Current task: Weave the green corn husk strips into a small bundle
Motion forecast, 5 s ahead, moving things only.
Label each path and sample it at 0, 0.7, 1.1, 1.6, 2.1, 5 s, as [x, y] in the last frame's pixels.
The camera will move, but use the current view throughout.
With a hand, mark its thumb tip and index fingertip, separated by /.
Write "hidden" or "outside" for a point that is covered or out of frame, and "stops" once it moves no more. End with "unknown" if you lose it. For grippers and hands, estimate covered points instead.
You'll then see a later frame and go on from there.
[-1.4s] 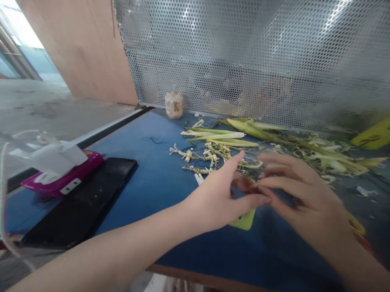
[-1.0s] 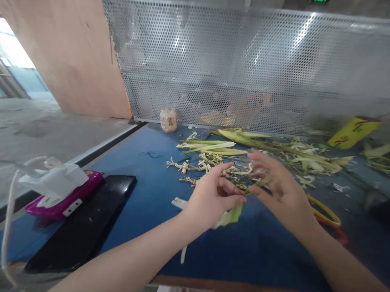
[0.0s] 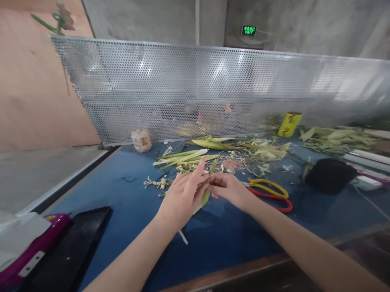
left hand: [204, 187]/[212, 168] [205, 181]/[180, 152] [203, 177]/[201, 172] [201, 180]/[197, 169] [197, 181]/[198, 173] [193, 182]/[199, 166]
right hand: [204, 188]/[208, 189] [207, 191]/[205, 193] [207, 189]/[205, 190] [256, 181]/[249, 179] [273, 196]/[263, 190] unknown

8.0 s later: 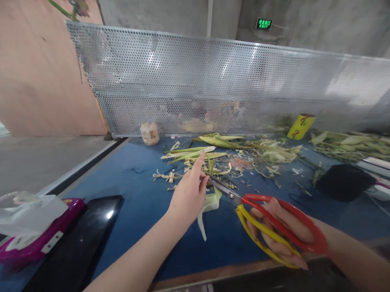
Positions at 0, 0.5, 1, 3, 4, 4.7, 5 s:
green corn husk bundle: [217, 195] [216, 194] [217, 194] hidden [224, 196] [170, 203] [165, 187]
red and yellow handled scissors: [251, 210] [253, 210] [255, 210] [310, 196] [274, 194] [287, 189] [287, 189]
left hand: [205, 179]/[202, 151] [203, 178]/[205, 151] [203, 178]/[205, 152] [252, 206]/[248, 166] [195, 163]/[187, 148] [212, 183]/[214, 164] [198, 172]/[198, 157]

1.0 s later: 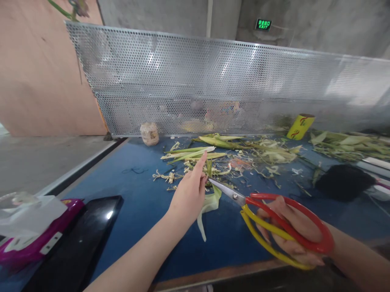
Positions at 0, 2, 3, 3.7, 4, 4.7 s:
green corn husk bundle: [216, 195] hidden [224, 196] [169, 204] [165, 187] [199, 178]
red and yellow handled scissors: [255, 210] [304, 195] [271, 193] [286, 189] stops
left hand: [203, 178]/[204, 152] [252, 206]/[248, 166] [194, 163]/[187, 148] [212, 183]/[214, 164] [197, 172]/[198, 157] [200, 173]/[197, 159]
right hand: [268, 195]/[262, 238] [286, 188]/[278, 195] [266, 190]/[270, 191] [219, 168]/[217, 169] [205, 167]/[204, 167] [210, 169]/[207, 169]

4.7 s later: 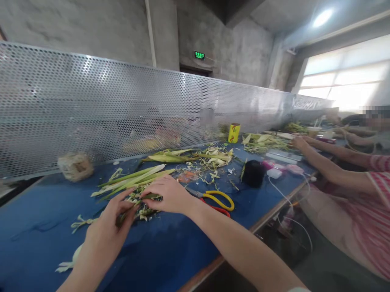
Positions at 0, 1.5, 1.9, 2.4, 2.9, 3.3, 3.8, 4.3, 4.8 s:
green corn husk bundle: [124, 217] [120, 216] [119, 216] [125, 214] [130, 216] [124, 221] [122, 222] [117, 224] [115, 226]
left hand: [135, 207]/[132, 191] [133, 209]/[132, 190] [132, 210]/[131, 190] [132, 212]/[136, 198] [138, 214]/[141, 195] [134, 215]/[135, 200] [131, 215]/[131, 203] [129, 215]/[130, 209] [129, 214]/[129, 201]
right hand: [145, 199]/[143, 200] [146, 206]/[147, 208] [148, 204]/[146, 207] [145, 210]/[144, 211] [145, 209]/[145, 215] [141, 212]/[148, 218] [144, 211]/[150, 215] [148, 209]/[152, 216] [140, 212]/[141, 210]

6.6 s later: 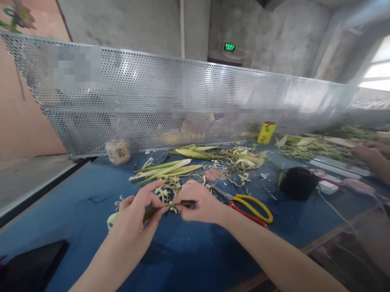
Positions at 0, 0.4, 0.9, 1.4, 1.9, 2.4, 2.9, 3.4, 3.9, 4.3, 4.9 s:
green corn husk bundle: [151, 213] [135, 205] [136, 205] [128, 207] [136, 206] [141, 209] [168, 217] [162, 221] [170, 188] [160, 187] [167, 200]
left hand: [161, 205]/[164, 188] [165, 210]/[174, 200] [162, 210]/[175, 195] [161, 205]/[172, 185] [164, 212]/[182, 202] [170, 212]/[176, 212] [170, 213]/[178, 206] [169, 216]/[174, 212] [157, 198]/[148, 179] [152, 188]/[140, 187] [161, 196]/[159, 194]
right hand: [180, 207]/[177, 213] [176, 206]/[174, 216] [183, 210]/[184, 219] [180, 204]/[177, 213] [181, 206]/[186, 210] [192, 209]/[194, 216] [189, 212]/[190, 219] [192, 214]/[194, 220] [193, 189]/[186, 191] [180, 203]/[176, 205] [170, 200]/[168, 214]

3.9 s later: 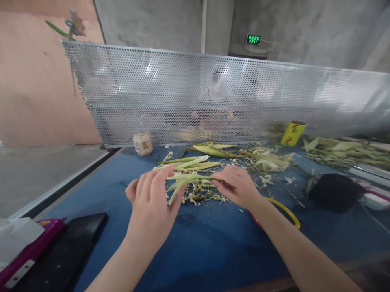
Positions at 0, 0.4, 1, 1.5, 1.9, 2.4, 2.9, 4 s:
green corn husk bundle: [194, 178] [184, 176] [190, 189] [200, 174] [207, 170] [200, 176] [190, 183] [188, 183]
left hand: [182, 186]/[176, 168] [179, 177]/[168, 174] [184, 185]/[183, 183] [202, 222]/[221, 219] unknown
right hand: [214, 182]/[208, 183] [201, 195]/[198, 196] [193, 190]/[190, 202] [200, 179]/[198, 185] [208, 172]/[206, 179] [204, 184]/[200, 196] [200, 191]/[196, 196] [200, 187]/[192, 188]

